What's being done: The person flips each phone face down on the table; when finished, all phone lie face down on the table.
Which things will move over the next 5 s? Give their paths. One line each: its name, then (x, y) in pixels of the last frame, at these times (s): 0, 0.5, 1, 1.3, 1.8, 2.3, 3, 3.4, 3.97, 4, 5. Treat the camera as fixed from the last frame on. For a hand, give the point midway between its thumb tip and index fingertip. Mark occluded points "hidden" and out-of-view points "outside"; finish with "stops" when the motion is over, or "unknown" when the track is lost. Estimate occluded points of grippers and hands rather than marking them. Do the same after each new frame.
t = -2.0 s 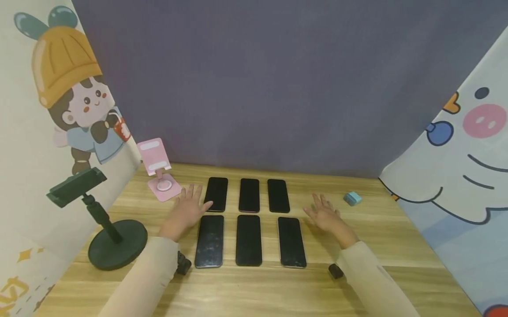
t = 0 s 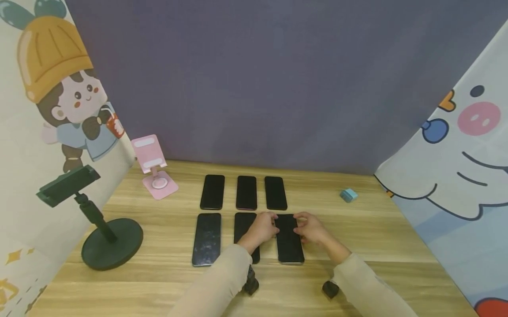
left hand: (281, 226) (286, 223) (292, 218) (292, 215) (287, 211) (278, 220) (275, 223) (275, 224) (274, 195) stops
right hand: (297, 226) (298, 218) (298, 213) (296, 213) (290, 217) (291, 224) (291, 226) (290, 226) (291, 196) (290, 196) (284, 199)

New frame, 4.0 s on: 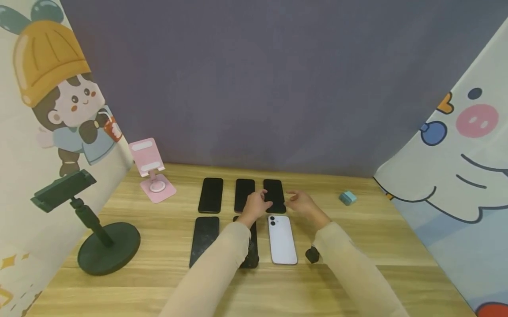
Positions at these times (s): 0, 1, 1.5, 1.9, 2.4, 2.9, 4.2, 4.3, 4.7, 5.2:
left hand: (272, 198) (272, 201) (271, 203) (275, 201) (281, 196) (282, 193) (274, 203) (274, 203) (269, 201) (244, 193)
right hand: (289, 198) (283, 202) (282, 200) (286, 195) (285, 192) (285, 191) (284, 205) (284, 206) (282, 203) (259, 199)

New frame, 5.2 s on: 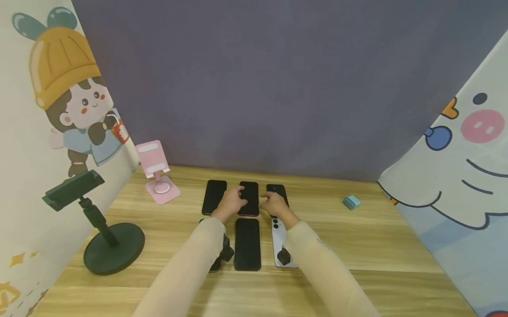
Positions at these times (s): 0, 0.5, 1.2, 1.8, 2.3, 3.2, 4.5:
left hand: (248, 195) (244, 204) (244, 205) (251, 201) (252, 195) (244, 194) (239, 205)
right hand: (262, 202) (256, 205) (256, 202) (256, 194) (256, 192) (253, 202) (254, 206)

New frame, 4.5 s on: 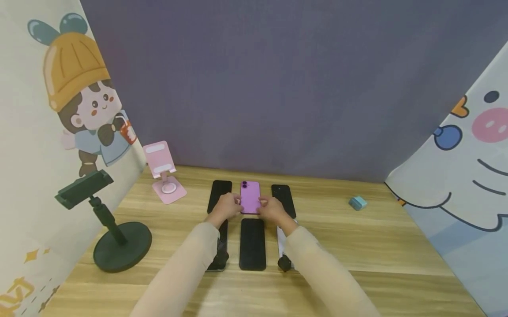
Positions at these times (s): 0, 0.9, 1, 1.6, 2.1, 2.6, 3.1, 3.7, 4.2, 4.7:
left hand: (244, 205) (248, 231) (248, 231) (249, 229) (254, 225) (258, 218) (256, 215) (249, 221) (246, 225) (245, 225)
right hand: (259, 206) (261, 228) (261, 228) (262, 224) (265, 218) (263, 214) (258, 216) (256, 224) stops

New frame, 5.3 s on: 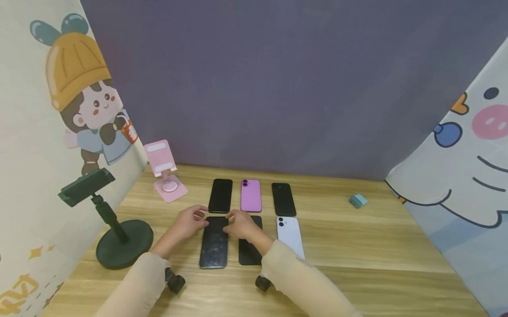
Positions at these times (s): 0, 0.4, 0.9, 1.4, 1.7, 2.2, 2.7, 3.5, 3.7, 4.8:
left hand: (209, 219) (209, 228) (209, 228) (215, 223) (218, 217) (215, 213) (209, 214) (207, 225) (207, 225) (213, 204)
right hand: (226, 225) (222, 227) (222, 224) (223, 215) (223, 212) (218, 213) (214, 221) (219, 225) (220, 224) (225, 203)

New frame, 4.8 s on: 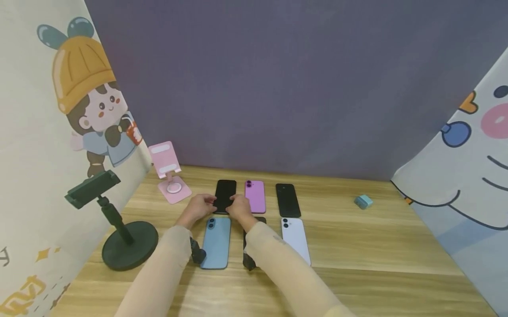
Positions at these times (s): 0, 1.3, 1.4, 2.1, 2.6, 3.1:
left hand: (217, 205) (225, 199) (226, 198) (223, 192) (216, 196) (215, 200)
right hand: (229, 205) (230, 194) (229, 194) (227, 196) (224, 203) (226, 204)

